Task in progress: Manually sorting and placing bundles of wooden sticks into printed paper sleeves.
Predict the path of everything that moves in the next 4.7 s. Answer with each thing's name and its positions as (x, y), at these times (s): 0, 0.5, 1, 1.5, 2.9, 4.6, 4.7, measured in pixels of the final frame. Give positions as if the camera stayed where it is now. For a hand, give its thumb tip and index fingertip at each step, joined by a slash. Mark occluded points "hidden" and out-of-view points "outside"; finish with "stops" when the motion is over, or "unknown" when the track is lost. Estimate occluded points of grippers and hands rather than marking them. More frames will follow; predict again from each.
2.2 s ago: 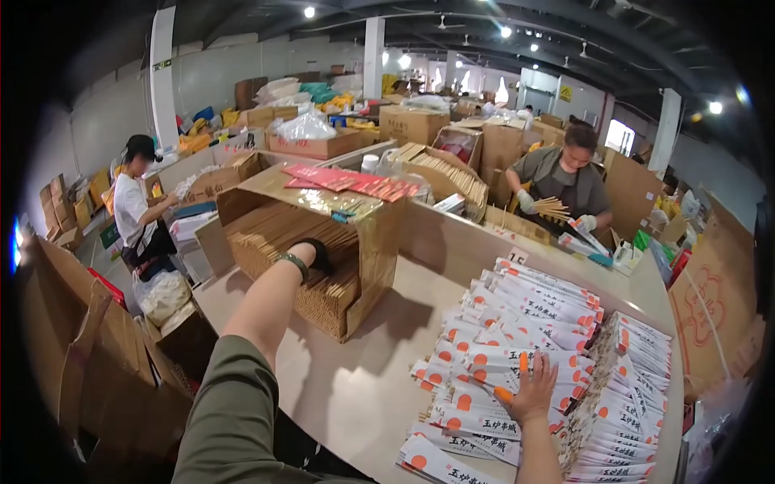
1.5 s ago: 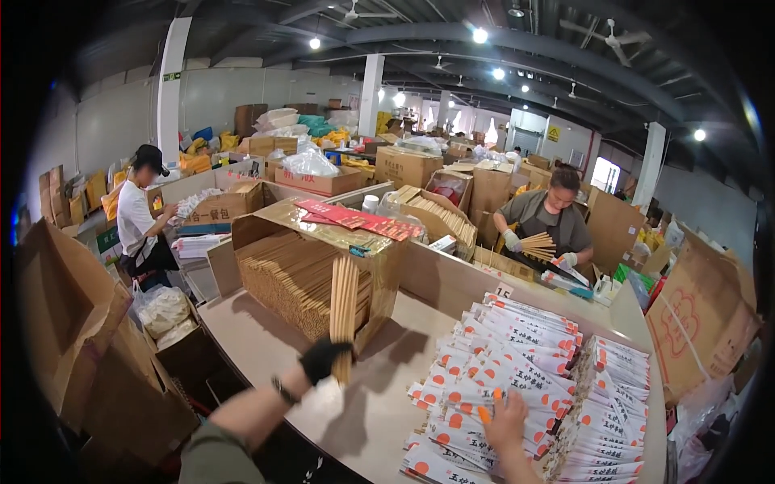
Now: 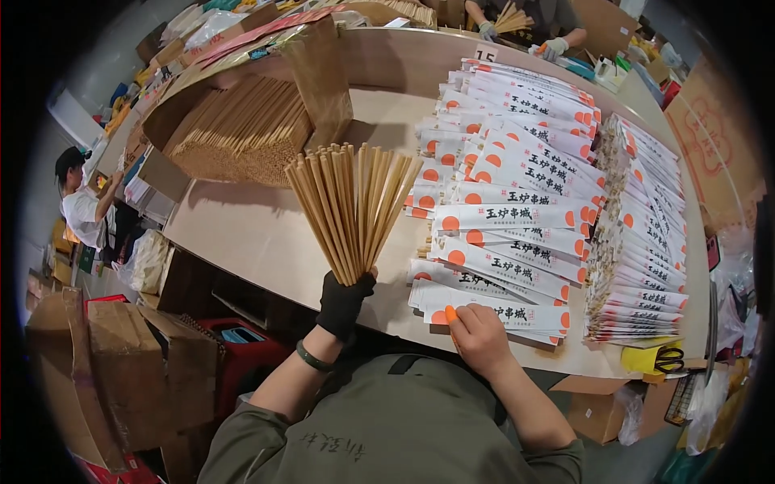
bundle of wooden sticks: (352, 218) (343, 230) (343, 248) (362, 206) (357, 238) (347, 136) (348, 137)
printed white paper sleeve: (499, 317) (507, 305) (520, 303) (491, 302) (510, 216) hidden hidden
printed white paper sleeve: hidden hidden (474, 307) (474, 307) (526, 309) hidden hidden
left hand: (373, 276)/(373, 266) (352, 278)/(342, 270) (332, 280)/(322, 262) (404, 274)/(402, 266) (345, 290)/(342, 277) (352, 192)/(350, 191) (353, 194)/(351, 192)
right hand: (457, 325)/(450, 312) (461, 302)/(471, 303) (479, 299)/(485, 299) (429, 300)/(426, 290) (478, 294)/(487, 295) (412, 290)/(425, 280) (413, 290)/(427, 280)

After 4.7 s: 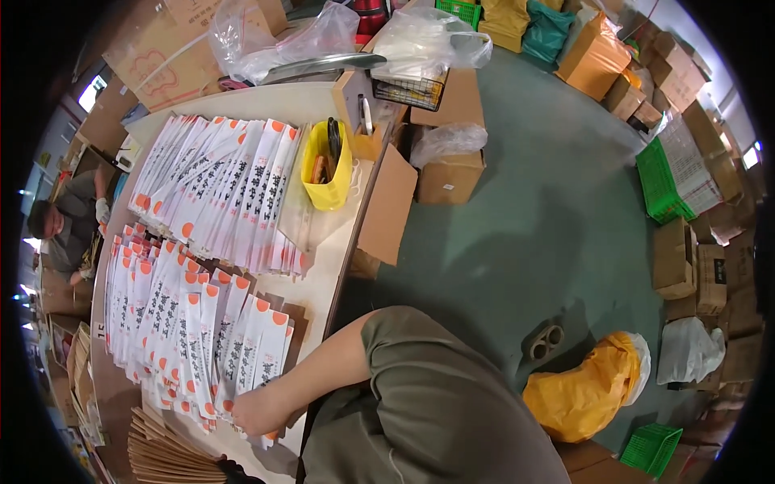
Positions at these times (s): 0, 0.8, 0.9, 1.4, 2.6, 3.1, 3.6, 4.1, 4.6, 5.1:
bundle of wooden sticks: (176, 457) (232, 469) (233, 475) (219, 469) (230, 456) (197, 455) (220, 463) (221, 457) (218, 465) (241, 464)
printed white paper sleeve: (266, 363) (268, 377) (260, 369) (242, 389) hidden hidden hidden hidden hidden hidden
printed white paper sleeve: hidden hidden hidden hidden (231, 380) (200, 394) stops
printed white paper sleeve: hidden hidden hidden hidden (260, 397) (265, 386) (255, 369) (248, 375) (237, 368) (265, 357)
left hand: (215, 458)/(216, 457) (270, 475)/(267, 476) (273, 482)/(271, 482) (260, 476)/(257, 475) (269, 478)/(263, 476) (236, 456)/(242, 454) (259, 468)/(259, 472) (259, 477)/(254, 478) (259, 482)/(255, 483) (279, 479)/(273, 481)
right hand: (273, 433)/(264, 422) (276, 412)/(270, 407) (265, 408)/(261, 401) (257, 429)/(246, 426) (247, 401)/(244, 393) (269, 414)/(261, 413) (265, 405)/(261, 398) (251, 405)/(243, 396) (245, 392)/(241, 386) (273, 396)/(271, 390)

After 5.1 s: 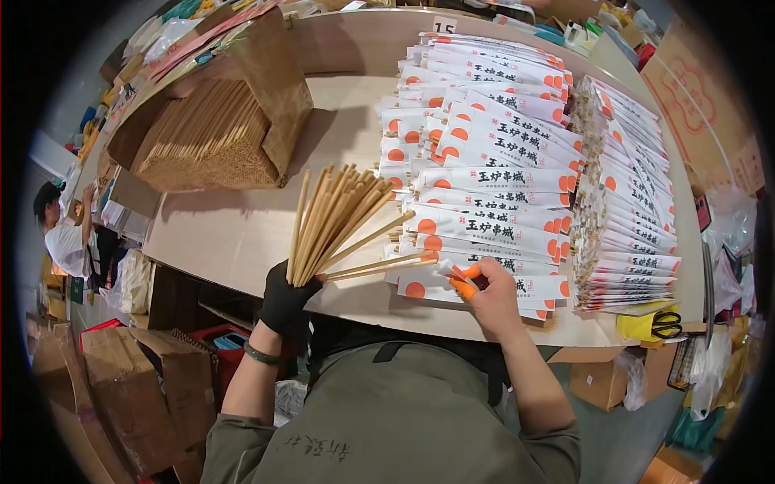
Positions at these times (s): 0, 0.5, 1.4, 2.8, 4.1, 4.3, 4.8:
bundle of wooden sticks: (329, 226) (351, 227) (324, 187) (336, 166) (346, 214) (353, 203) (337, 185)
printed white paper sleeve: hidden hidden (489, 286) (488, 263) hidden hidden hidden
printed white paper sleeve: hidden hidden hidden hidden (509, 265) (490, 262) (481, 213)
left hand: (323, 281)/(314, 269) (323, 272)/(315, 257) (345, 243)/(336, 238) (358, 228)/(357, 225) (318, 266)/(315, 261) (329, 252)/(323, 248) (354, 238)/(352, 241)
right hand: (454, 285)/(463, 284) (457, 283)/(462, 278) (441, 299)/(441, 288) (432, 272)/(430, 258) (463, 261)/(474, 258) (454, 263)/(460, 255) (434, 296)/(428, 276)

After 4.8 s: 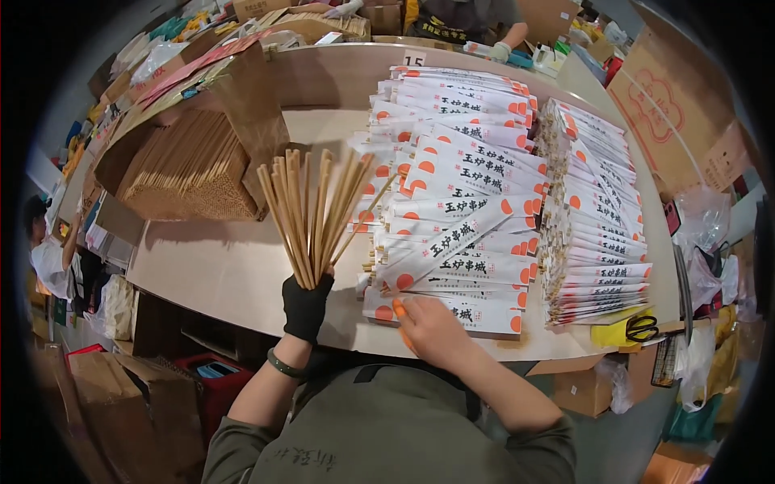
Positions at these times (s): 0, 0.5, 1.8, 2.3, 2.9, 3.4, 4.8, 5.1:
bundle of wooden sticks: (312, 220) (309, 239) (296, 233) (328, 234) (314, 216) (323, 249) (314, 252) (305, 199)
printed white paper sleeve: (448, 313) (466, 298) hidden hidden hidden hidden hidden hidden
printed white paper sleeve: hidden hidden (458, 313) (458, 297) (458, 235) (458, 235) hidden hidden
printed white paper sleeve: hidden hidden hidden hidden (453, 314) (475, 297) (460, 230) (460, 230)
printed white paper sleeve: hidden hidden hidden hidden hidden (439, 311) (468, 292) (454, 256)
left hand: (329, 270)/(327, 273) (313, 294)/(306, 290) (314, 292)/(311, 293) (326, 295)/(329, 287) (326, 274)/(325, 280) (310, 299)/(304, 291) (303, 295)/(299, 288) (334, 263)/(343, 261)
right hand: (408, 323)/(401, 304) (420, 302)/(430, 301) (415, 316)/(419, 311) (405, 308)/(405, 299) (410, 327)/(408, 319) (436, 300)/(443, 294) (427, 298)/(435, 291) (401, 287)/(397, 276)

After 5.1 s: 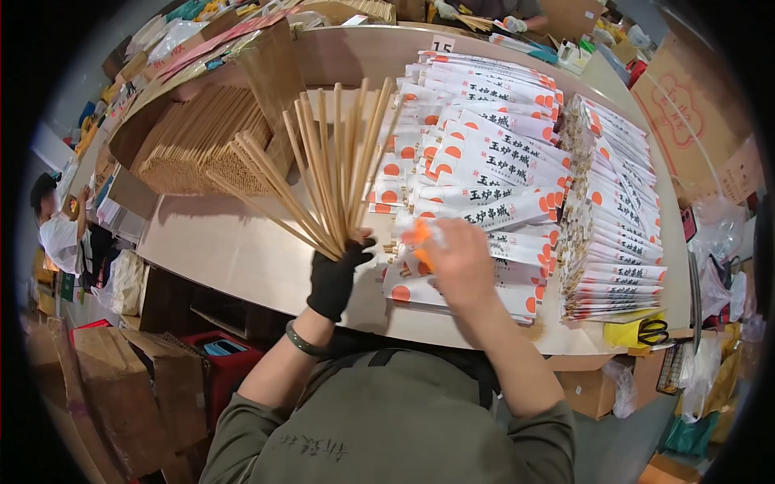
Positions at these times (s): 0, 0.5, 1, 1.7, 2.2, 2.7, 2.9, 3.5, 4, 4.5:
bundle of wooden sticks: (329, 175) (323, 192) (319, 224) (326, 172) (289, 189) (320, 203) (315, 206) (293, 225) (285, 253) (327, 225)
printed white paper sleeve: hidden (471, 296) (504, 273) (475, 245) (502, 163) (505, 167) (505, 167) (505, 167) hidden hidden
printed white paper sleeve: hidden hidden (466, 292) (466, 292) (466, 292) (471, 299) (472, 296) (503, 276) (503, 285) (493, 280)
left hand: (356, 242)/(365, 240) (335, 257)/(338, 260) (319, 283)/(319, 280) (366, 236)/(385, 234) (307, 241)/(306, 237) (329, 255)/(330, 256) (331, 264)/(333, 266) (311, 281)/(306, 276) (301, 282)/(294, 277) (305, 286)/(305, 279)
right hand: (423, 269)/(420, 258) (424, 308)/(428, 302) (461, 269)/(472, 268) (411, 272)/(408, 258) (461, 229)/(461, 206) (431, 316)/(425, 302) (427, 310)/(429, 300) (462, 268)/(469, 268) (457, 271)/(465, 271) (459, 283)/(456, 280)

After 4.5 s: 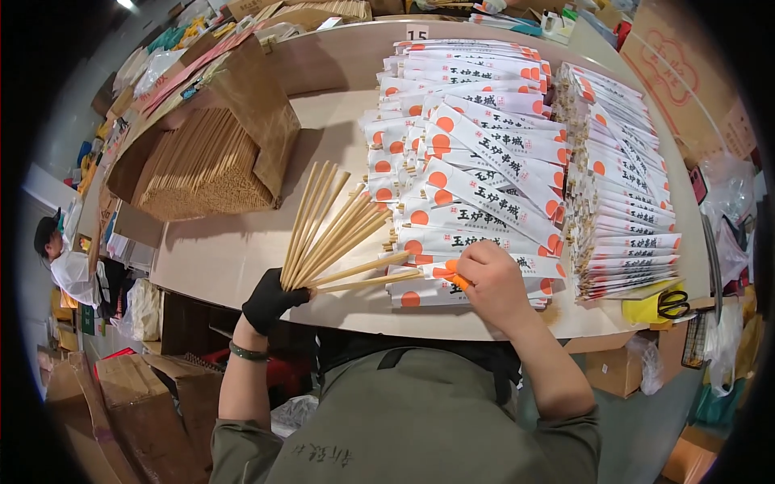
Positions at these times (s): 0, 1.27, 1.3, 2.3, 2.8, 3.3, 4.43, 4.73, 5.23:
bundle of wooden sticks: (325, 232) (324, 234) (322, 234) (333, 207) (328, 222) (324, 223) (221, 335) (258, 272) (337, 240)
printed white paper sleeve: (494, 269) (476, 230) (476, 230) hidden hidden hidden hidden hidden hidden
printed white paper sleeve: (463, 290) (502, 266) (502, 266) (483, 214) stops
printed white paper sleeve: hidden (461, 287) (461, 287) (480, 289) (504, 263) (502, 268) (479, 282) (468, 281) (507, 266)
left hand: (310, 295)/(310, 288) (320, 286)/(318, 281) (320, 286)/(316, 281) (345, 257)/(346, 264) (333, 280)/(330, 278) (320, 279)/(315, 272) (248, 336)/(249, 334) (282, 312)/(285, 311) (332, 292)/(327, 293)
right hand: (461, 275)/(457, 272) (451, 265)/(461, 265) (452, 267)/(462, 266) (433, 306)/(431, 299) (455, 259)/(465, 258) (455, 270)/(466, 266) (464, 283)/(471, 280) (460, 288)/(461, 280) (465, 277)/(474, 273)

